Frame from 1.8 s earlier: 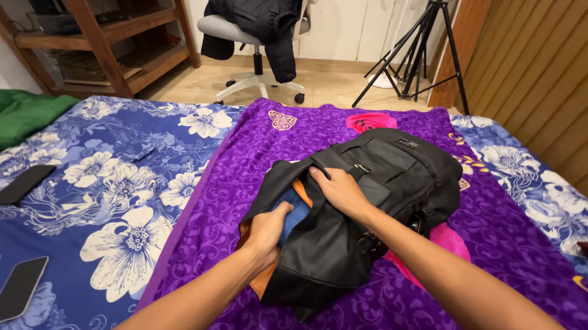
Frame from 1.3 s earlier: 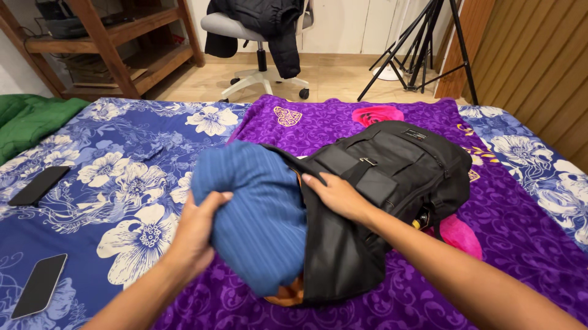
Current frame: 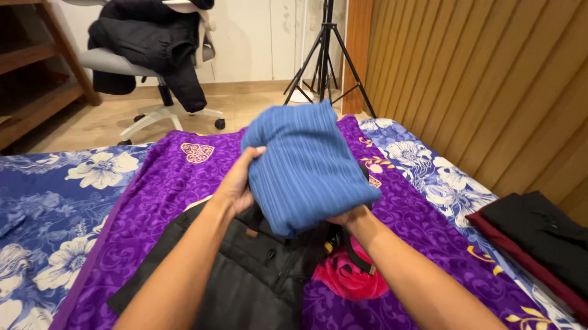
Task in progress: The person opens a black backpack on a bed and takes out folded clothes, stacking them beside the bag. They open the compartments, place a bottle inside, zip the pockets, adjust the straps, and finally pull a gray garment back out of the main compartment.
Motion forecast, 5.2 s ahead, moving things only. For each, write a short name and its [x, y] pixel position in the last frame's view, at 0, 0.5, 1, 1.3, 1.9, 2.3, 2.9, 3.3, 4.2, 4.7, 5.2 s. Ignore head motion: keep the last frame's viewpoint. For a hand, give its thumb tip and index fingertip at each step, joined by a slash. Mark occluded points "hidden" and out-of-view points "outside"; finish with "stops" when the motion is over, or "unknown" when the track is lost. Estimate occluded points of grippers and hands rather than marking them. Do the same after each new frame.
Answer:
blue striped folded garment: [308, 167] [306, 187] [258, 189] [232, 201] [217, 214] [235, 210] [258, 185] [269, 201] [365, 190] [512, 235] [571, 240]
left hand: [262, 149]/[278, 151] [305, 183]/[285, 167] [263, 166]/[233, 160] [211, 170]/[236, 174] [190, 194]/[216, 193] [177, 203]/[203, 201] [194, 189]/[216, 188] [212, 196]/[230, 203] [314, 181]/[315, 163] [463, 192]/[467, 177] [523, 190]/[515, 172]
right hand: [336, 154]/[299, 159] [318, 161]/[288, 170] [266, 167]/[258, 163] [247, 175]/[240, 175] [220, 207]/[250, 159] [275, 177]/[260, 188] [301, 166]/[298, 160] [309, 171]/[305, 189] [423, 183]/[411, 171] outside outside

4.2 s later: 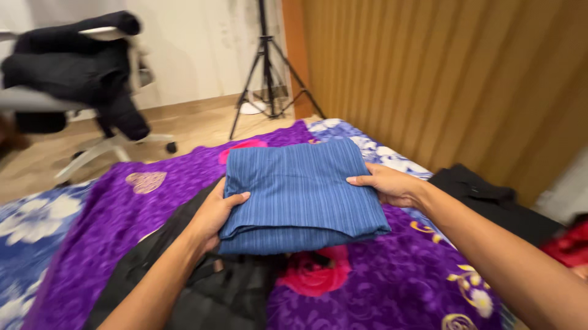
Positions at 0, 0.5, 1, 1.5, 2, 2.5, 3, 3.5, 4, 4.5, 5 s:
black backpack with orange lining: [207, 270] [207, 270] [207, 270] [207, 270] [207, 270] [207, 270] [207, 270] [207, 270] [176, 285] [145, 303] [122, 328]
blue striped folded garment: [301, 195] [436, 212] [486, 206] [489, 204] [471, 200] [471, 200] [471, 200] [471, 200] [471, 200] hidden hidden
left hand: [248, 196]/[249, 178] [391, 181]/[394, 167] [444, 169]/[436, 154] [446, 169]/[438, 159] [467, 204]/[464, 183] [295, 196]/[289, 174] [139, 262]/[134, 238] [84, 328]/[64, 308] outside [62, 286]/[72, 289] [16, 304]/[22, 318]
right hand: [349, 180]/[341, 170] [500, 226]/[495, 213] [553, 222]/[550, 221] [539, 212]/[585, 199] [476, 220]/[499, 200] [352, 186]/[351, 175] [193, 254]/[192, 223] [214, 248]/[218, 233] [193, 261]/[182, 239] outside/[119, 320] outside

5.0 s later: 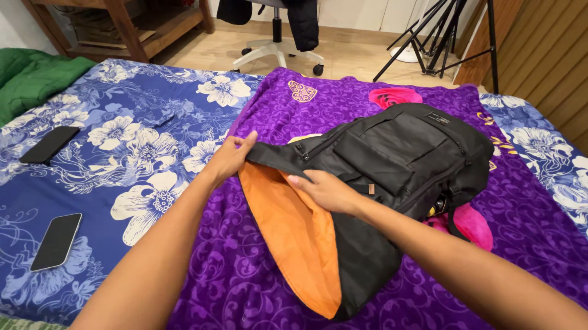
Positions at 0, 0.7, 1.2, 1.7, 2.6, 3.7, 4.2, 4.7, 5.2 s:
black backpack with orange lining: [372, 183] [380, 184] [383, 181] [375, 180] [377, 173] [378, 170] [391, 165] [405, 168] [399, 186]
gray collared shirt: hidden hidden hidden hidden [328, 173] hidden hidden [311, 183] [330, 123]
left hand: [256, 134]/[248, 146] [317, 169]/[321, 173] [326, 149]/[338, 158] [338, 165]/[329, 158] [295, 163]/[303, 156] [342, 157]/[346, 160] [346, 154]/[350, 158] [309, 168]/[318, 144] [308, 104]/[312, 78]
right hand: [292, 178]/[295, 187] [351, 119]/[336, 141] [341, 157]/[339, 167] [346, 170]/[339, 175] [365, 150]/[360, 158] [337, 145]/[337, 145] [340, 143]/[339, 145] [351, 142]/[348, 149] [329, 193]/[320, 195]

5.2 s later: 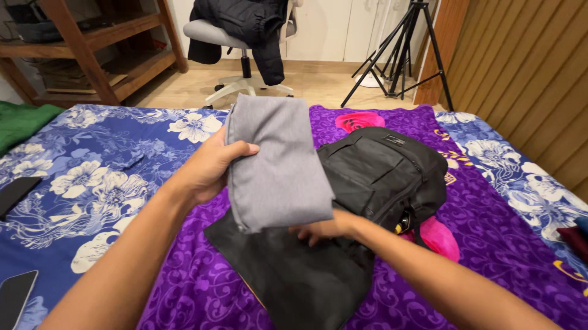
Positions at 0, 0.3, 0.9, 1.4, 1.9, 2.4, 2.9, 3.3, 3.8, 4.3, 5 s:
gray collared shirt: [276, 165] [320, 162] [360, 172] [353, 186] [354, 185] [347, 184] [316, 188] [312, 194] [309, 196] [307, 200] [309, 191]
left hand: [257, 148]/[262, 124] [297, 152]/[304, 128] [342, 163]/[337, 149] [333, 176]/[315, 174] [338, 183]/[307, 172] [332, 174]/[317, 174] [262, 172]/[297, 173] [266, 176]/[285, 183] [271, 193]/[272, 189] [266, 198]/[268, 188] [269, 185]/[270, 174]
right hand: [296, 225]/[289, 227] [365, 133]/[323, 146] [376, 158]/[380, 159] [389, 185]/[382, 188] [386, 179]/[391, 187] [358, 182]/[358, 172] [305, 197]/[302, 183] [357, 162]/[361, 153] [348, 166]/[346, 156] [346, 173]/[354, 178] [339, 171]/[346, 153]

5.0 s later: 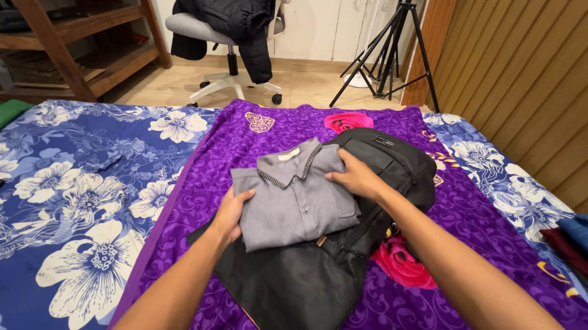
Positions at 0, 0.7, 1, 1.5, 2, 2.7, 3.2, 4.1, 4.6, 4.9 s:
black backpack with orange lining: [329, 234] [329, 234] [329, 234] [329, 234] [329, 234] [329, 234] [329, 234] [329, 234] [329, 234] [313, 222]
gray collared shirt: [296, 197] [337, 190] [337, 189] [401, 157] outside outside outside outside hidden hidden
left hand: [254, 191]/[254, 179] [297, 178]/[297, 175] [298, 180]/[301, 178] [366, 135]/[364, 128] outside outside outside [316, 166]/[311, 155] [218, 224]/[204, 203] [205, 223]/[206, 224]
right hand: [327, 176]/[334, 157] [381, 174]/[384, 161] [382, 170]/[371, 173] [482, 152]/[463, 146] outside outside outside [342, 193]/[341, 179] [312, 212]/[308, 183] [289, 234]/[286, 215]

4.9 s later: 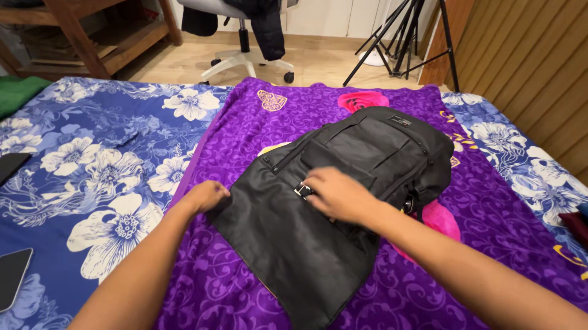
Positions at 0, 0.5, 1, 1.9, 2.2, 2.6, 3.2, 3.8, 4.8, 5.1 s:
black backpack with orange lining: [335, 191] [329, 193] [325, 197] [342, 198] [340, 196] [339, 191] [339, 184] [337, 185] [346, 183] [355, 182]
left hand: [226, 194]/[226, 195] [229, 217]/[217, 198] [208, 166]/[225, 175] [228, 235]/[214, 243] [311, 202]/[308, 194] [304, 175]/[305, 167] [292, 161]/[295, 171] [283, 139]/[297, 155] [322, 193]/[323, 194] [301, 193]/[295, 186]
right hand: [310, 203]/[307, 186] [252, 269]/[268, 243] [264, 224]/[266, 224] [330, 127]/[316, 147] [320, 128]/[308, 147] [314, 174]/[317, 178] [326, 178]/[323, 177] [330, 149]/[332, 160] [316, 162]/[318, 167] [320, 159]/[319, 166]

